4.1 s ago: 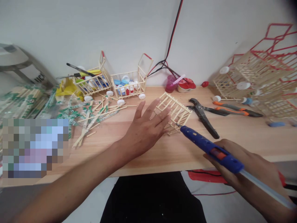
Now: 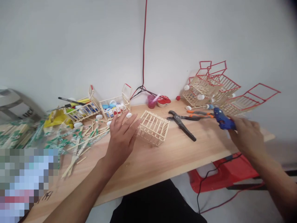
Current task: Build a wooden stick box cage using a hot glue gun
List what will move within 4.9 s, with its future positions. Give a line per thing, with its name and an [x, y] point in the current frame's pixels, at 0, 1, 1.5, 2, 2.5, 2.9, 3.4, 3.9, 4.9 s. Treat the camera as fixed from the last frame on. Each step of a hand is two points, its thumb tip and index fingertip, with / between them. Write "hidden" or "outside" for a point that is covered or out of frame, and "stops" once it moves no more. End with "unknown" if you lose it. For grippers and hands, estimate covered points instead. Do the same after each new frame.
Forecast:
blue hot glue gun: [223, 120] [207, 122] stops
short wooden stick: hidden hidden hidden hidden hidden hidden [127, 136] [122, 135] [152, 117]
left hand: [136, 131]/[143, 120] [142, 137]/[150, 127] [142, 137]/[150, 128] [143, 136]/[150, 128] [142, 136]/[149, 128] [145, 136]/[148, 126] [107, 133]/[109, 134] [115, 141]/[115, 143] [150, 117]/[151, 120]
right hand: [227, 125]/[226, 117] [194, 134]/[187, 118] [165, 150]/[152, 132] [165, 150]/[152, 132] [168, 150]/[155, 133] [175, 141]/[158, 128] [177, 120]/[165, 117] [177, 117]/[167, 118] [179, 113]/[168, 115]

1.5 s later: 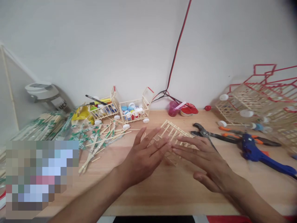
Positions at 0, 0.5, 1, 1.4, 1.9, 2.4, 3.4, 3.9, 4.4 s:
short wooden stick: hidden hidden hidden hidden [142, 146] [137, 142] [176, 132] [178, 134] [166, 124]
left hand: [161, 153]/[171, 146] [161, 152]/[171, 145] [161, 151]/[171, 145] [164, 154]/[170, 142] [122, 138]/[124, 139] [129, 146]/[129, 148] [172, 130]/[173, 134] [175, 132]/[173, 134] [166, 119]/[169, 121]
right hand: [190, 180]/[174, 151] [189, 180]/[174, 150] [194, 181]/[177, 153] [207, 175]/[183, 149] [212, 143]/[193, 135] [212, 138]/[195, 135] [216, 135]/[197, 132] [212, 135]/[195, 133] [208, 137]/[195, 135]

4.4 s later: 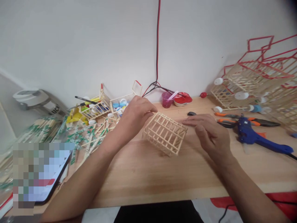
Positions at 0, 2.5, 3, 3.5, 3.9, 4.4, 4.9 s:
blue hot glue gun: [250, 134] [256, 160] [236, 159] [227, 157] [228, 159] [234, 165] [242, 166]
short wooden stick: [152, 117] [167, 126] [167, 126] [168, 128] [167, 131] [169, 133] [171, 132]
left hand: [153, 112]/[157, 113] [156, 124]/[164, 126] [157, 124]/[165, 129] [158, 126]/[165, 131] [156, 127]/[164, 131] [156, 128]/[165, 132] [159, 128]/[165, 131]
right hand: [195, 125]/[183, 125] [248, 163]/[236, 157] [229, 167]/[210, 163] [226, 164]/[211, 166] [228, 169]/[217, 172] [248, 172]/[220, 174] [262, 173]/[225, 178]

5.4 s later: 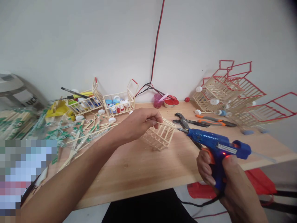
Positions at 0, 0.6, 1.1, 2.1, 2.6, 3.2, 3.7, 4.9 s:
blue hot glue gun: [217, 144] [218, 144] [217, 145] [217, 144] [218, 145] [225, 131] hidden [226, 131]
left hand: [153, 123]/[160, 125] [153, 123]/[160, 125] [153, 123]/[160, 125] [154, 122]/[160, 124] [155, 122]/[162, 124] [155, 121]/[160, 124] [157, 120]/[160, 122] [161, 122]/[162, 125]
right hand: [227, 153]/[204, 162] [230, 154]/[207, 165] [229, 154]/[209, 167] [227, 154]/[208, 167] [215, 153]/[200, 153] [227, 135]/[224, 129] [211, 117]/[207, 108] [184, 115]/[181, 112]

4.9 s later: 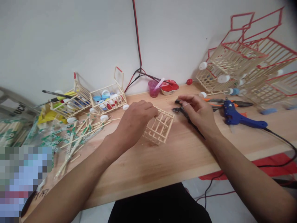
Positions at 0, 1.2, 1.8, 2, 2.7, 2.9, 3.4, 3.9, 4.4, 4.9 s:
blue hot glue gun: [236, 116] [236, 116] [234, 117] [237, 115] [224, 134] [209, 132] [203, 130] [203, 130] [203, 130] [257, 117]
short wooden stick: [161, 121] [160, 120] [159, 119] [158, 119] [154, 113] [153, 114] stops
left hand: [153, 115]/[156, 119] [152, 114]/[154, 118] [150, 113]/[154, 117] [149, 113]/[153, 116] [141, 109]/[147, 112] [138, 109]/[145, 111] stops
right hand: [182, 102]/[179, 99] [196, 99]/[192, 94] [236, 124]/[244, 121] [237, 123]/[244, 118] [215, 147]/[211, 149] [204, 145]/[203, 151] [199, 142]/[203, 149] unknown

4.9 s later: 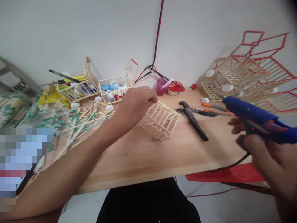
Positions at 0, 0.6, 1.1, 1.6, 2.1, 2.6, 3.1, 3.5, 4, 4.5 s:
blue hot glue gun: [260, 121] [232, 118] [235, 117] stops
short wooden stick: [163, 107] [167, 116] [168, 117] [168, 118] [168, 118] [168, 119] [169, 119] [169, 120] [173, 122] [173, 122]
left hand: [150, 101]/[156, 105] [160, 110]/[162, 113] [162, 111]/[163, 116] [161, 110]/[162, 115] [161, 111]/[163, 114] [161, 114]/[162, 117] [161, 113]/[163, 118] [162, 114]/[164, 118] [170, 116]/[170, 121] [170, 121]/[169, 124]
right hand: [242, 133]/[234, 124] [232, 122]/[236, 116] [220, 97]/[219, 88] [203, 99]/[199, 93] [202, 100]/[197, 94] [200, 100]/[196, 95] stops

